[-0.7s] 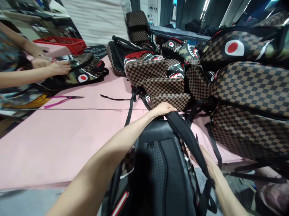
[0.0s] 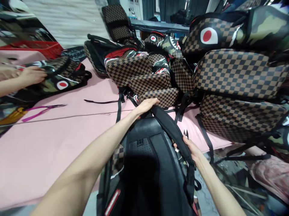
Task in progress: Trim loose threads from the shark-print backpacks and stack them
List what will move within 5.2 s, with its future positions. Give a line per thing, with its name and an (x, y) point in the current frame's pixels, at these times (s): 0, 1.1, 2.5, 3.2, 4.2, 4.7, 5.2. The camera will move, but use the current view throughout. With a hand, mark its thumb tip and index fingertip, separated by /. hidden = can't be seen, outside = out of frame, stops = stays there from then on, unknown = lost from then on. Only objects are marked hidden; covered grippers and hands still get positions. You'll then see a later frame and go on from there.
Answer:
black-backed checkered camo backpack: (147, 171) (147, 174) (143, 195) (140, 201) (146, 187) (144, 184) (143, 183)
small thread snips: (186, 136) hidden (152, 135) (161, 169) (157, 134) hidden hidden
left hand: (157, 99)/(158, 105) (99, 133)/(106, 133) (91, 135)/(100, 131) (142, 141)/(142, 137) (144, 147)/(146, 148) (143, 145)/(146, 146) (142, 144)/(145, 148)

